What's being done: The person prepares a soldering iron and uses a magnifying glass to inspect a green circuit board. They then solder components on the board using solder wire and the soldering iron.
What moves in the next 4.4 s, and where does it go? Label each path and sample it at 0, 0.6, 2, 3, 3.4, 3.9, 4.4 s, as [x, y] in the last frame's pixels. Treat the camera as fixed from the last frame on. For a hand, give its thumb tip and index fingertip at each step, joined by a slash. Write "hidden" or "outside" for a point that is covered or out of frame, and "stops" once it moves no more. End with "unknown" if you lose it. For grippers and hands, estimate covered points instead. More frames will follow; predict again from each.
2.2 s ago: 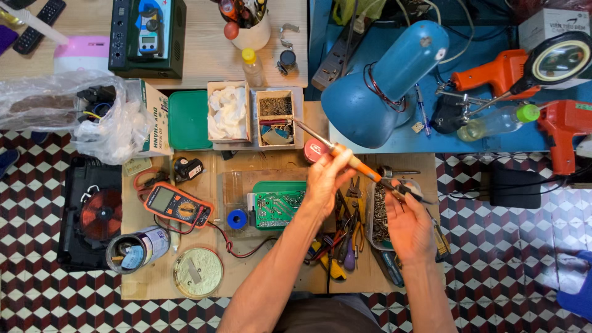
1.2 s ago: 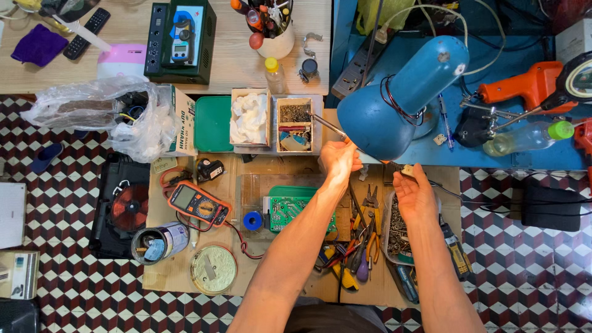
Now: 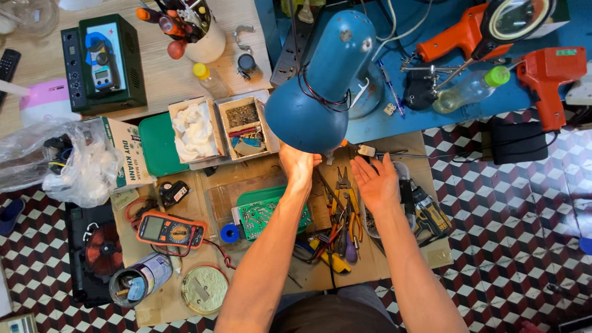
orange-handled soldering iron: [342, 143] [319, 129] stops
green circuit board: [266, 217] [266, 217] [266, 217] [277, 213] [279, 211] [273, 217] [274, 225]
green-lidded plastic container: [162, 145] [162, 145] [162, 145] [157, 141] [148, 136] [139, 142] [95, 161]
left hand: [309, 134]/[305, 136] [268, 226]/[265, 208] [220, 239]/[220, 227] [174, 159]/[180, 164] [174, 154]/[183, 161] [166, 152]/[181, 150] [142, 173]/[162, 165]
right hand: [387, 154]/[369, 157] [368, 233]/[382, 206] [300, 248]/[309, 231] [297, 207]/[311, 203] [299, 207]/[306, 203] [291, 208]/[296, 208] [289, 218]/[295, 215]

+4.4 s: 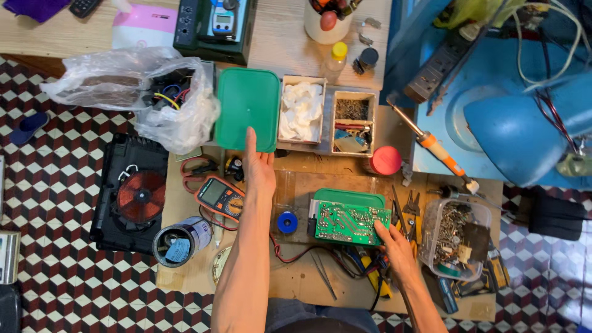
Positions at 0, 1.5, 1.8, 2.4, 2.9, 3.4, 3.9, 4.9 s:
green circuit board: [352, 224] [352, 237] [359, 244] [392, 221] [404, 209] [406, 226] [398, 222] [398, 222]
green-lidded plastic container: [247, 110] outside outside [437, 251] [436, 226] [415, 227] [397, 219] [397, 219]
green-lidded plastic container: [350, 201] [350, 201] [350, 201] [375, 239] [386, 233] [393, 252] stops
flat brown wooden board: [310, 190] [310, 190] [310, 190] [310, 190] [310, 190] [310, 190] [321, 216] [332, 205]
left hand: [248, 132]/[254, 128] [290, 218]/[298, 209] [303, 209]/[321, 205] [340, 202]/[349, 193] [352, 195]/[365, 189] [313, 208]/[297, 199] [286, 209]/[271, 201] [327, 235]/[325, 194]
right hand: [379, 223]/[374, 220] [371, 266]/[373, 216] [394, 255]/[424, 216] [423, 233]/[405, 222] [435, 221]/[418, 208] [441, 236]/[426, 219] [410, 245]/[395, 245] [413, 253]/[400, 252]

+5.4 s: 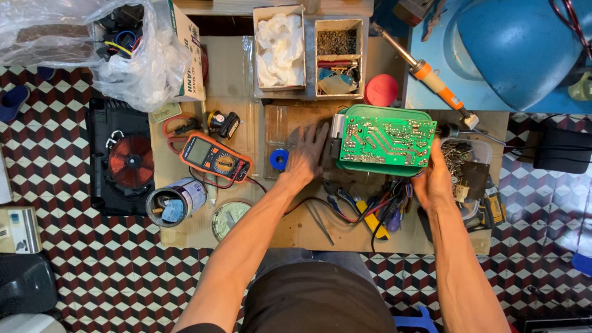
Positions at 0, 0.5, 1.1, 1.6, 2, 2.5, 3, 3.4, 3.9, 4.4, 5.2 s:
green circuit board: [388, 141] [394, 146] [390, 146] [384, 143] [400, 125] stops
green-lidded plastic container: [385, 141] [391, 144] [389, 144] [384, 142] [397, 129] stops
green-lidded plastic container: [379, 171] [385, 176] [380, 175] [376, 172] [391, 159] stops
blue desk lamp: [532, 42] [532, 42] [532, 42] [532, 42] [532, 42] outside outside [542, 3] [533, 32] stops
left hand: [319, 172]/[326, 124] [332, 169]/[337, 120] [339, 156]/[344, 114] [345, 150]/[348, 119] [331, 169]/[325, 168] outside outside outside [369, 237]/[372, 226] [296, 165]/[298, 156] [290, 174]/[274, 142]
right hand: [436, 143]/[416, 139] [423, 143]/[410, 142] [421, 146]/[407, 145] [418, 137]/[402, 138] [519, 166]/[505, 153] [469, 84]/[477, 66] [483, 85]/[496, 60] [474, 83]/[483, 62] [491, 152]/[477, 155] [461, 189]/[469, 172] [353, 219]/[362, 187]

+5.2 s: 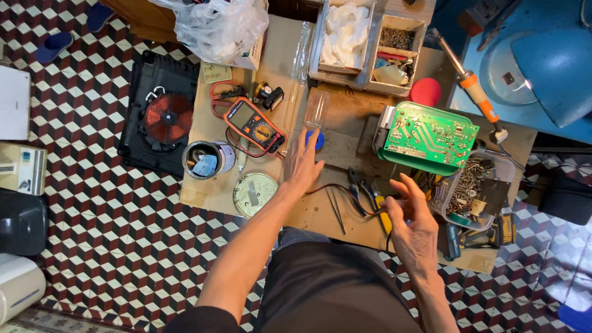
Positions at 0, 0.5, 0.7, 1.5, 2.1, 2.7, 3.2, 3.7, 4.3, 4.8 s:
blue solder wire spool: [315, 140] [316, 136] [317, 135] [334, 159] [333, 159] [330, 160] [336, 159] [339, 156] [320, 153] [324, 152]
left hand: [322, 163]/[315, 129] [307, 147]/[319, 124] [318, 145]/[317, 121] [338, 175]/[327, 145] [316, 147]/[340, 140] [313, 147]/[339, 150] [320, 148]/[335, 135] [328, 151]/[342, 143] [311, 143]/[326, 147] [315, 144]/[326, 138]
right hand: [391, 202]/[404, 175] [372, 213]/[375, 193] [362, 213]/[363, 197] [355, 178]/[352, 171] [343, 195]/[350, 184] [360, 185]/[365, 176] [360, 185]/[363, 176] [350, 189]/[353, 179] [366, 184]/[365, 179] [344, 193]/[349, 187]

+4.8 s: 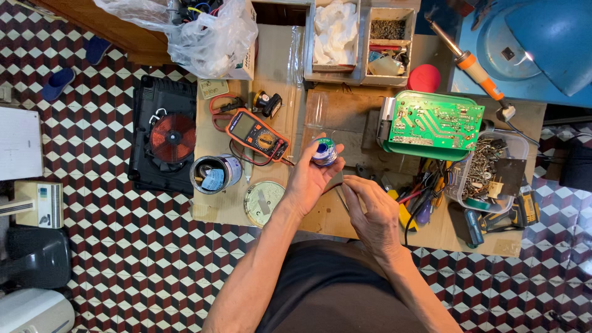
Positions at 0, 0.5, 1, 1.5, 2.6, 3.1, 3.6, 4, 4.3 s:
blue solder wire spool: [324, 152] [324, 151] [324, 151] [326, 152] [322, 131] stops
left hand: [314, 145]/[324, 138] [323, 153]/[330, 147] [323, 154]/[330, 147] [338, 159]/[322, 141] outside outside outside [543, 265]/[537, 236] [415, 281]/[404, 261]
right hand: [346, 188]/[349, 181] [373, 176]/[372, 168] [367, 176]/[367, 169] [375, 185]/[373, 177] outside [543, 288]/[490, 275] outside/[587, 231] outside [509, 260]/[506, 208]

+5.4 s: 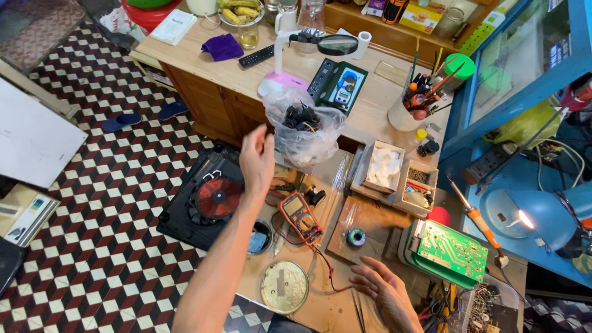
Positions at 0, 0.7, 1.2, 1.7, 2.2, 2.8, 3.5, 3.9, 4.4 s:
blue solder wire spool: [355, 238] [355, 238] [355, 238] [350, 247] [348, 262] [374, 264] stops
magnifying glass on pink and white stand: [281, 46] [291, 51] [269, 99] [218, 206] [369, 191] [401, 219] [417, 239] [415, 248] [412, 248]
left hand: [270, 138]/[265, 129] [288, 51]/[290, 37] unknown
right hand: [369, 269]/[364, 260] [366, 272]/[363, 269] [372, 269]/[366, 266] [350, 254]/[364, 233] [350, 277]/[360, 251] [470, 295]/[469, 285] [522, 277]/[526, 266] [504, 287]/[516, 276] [504, 288]/[519, 278]

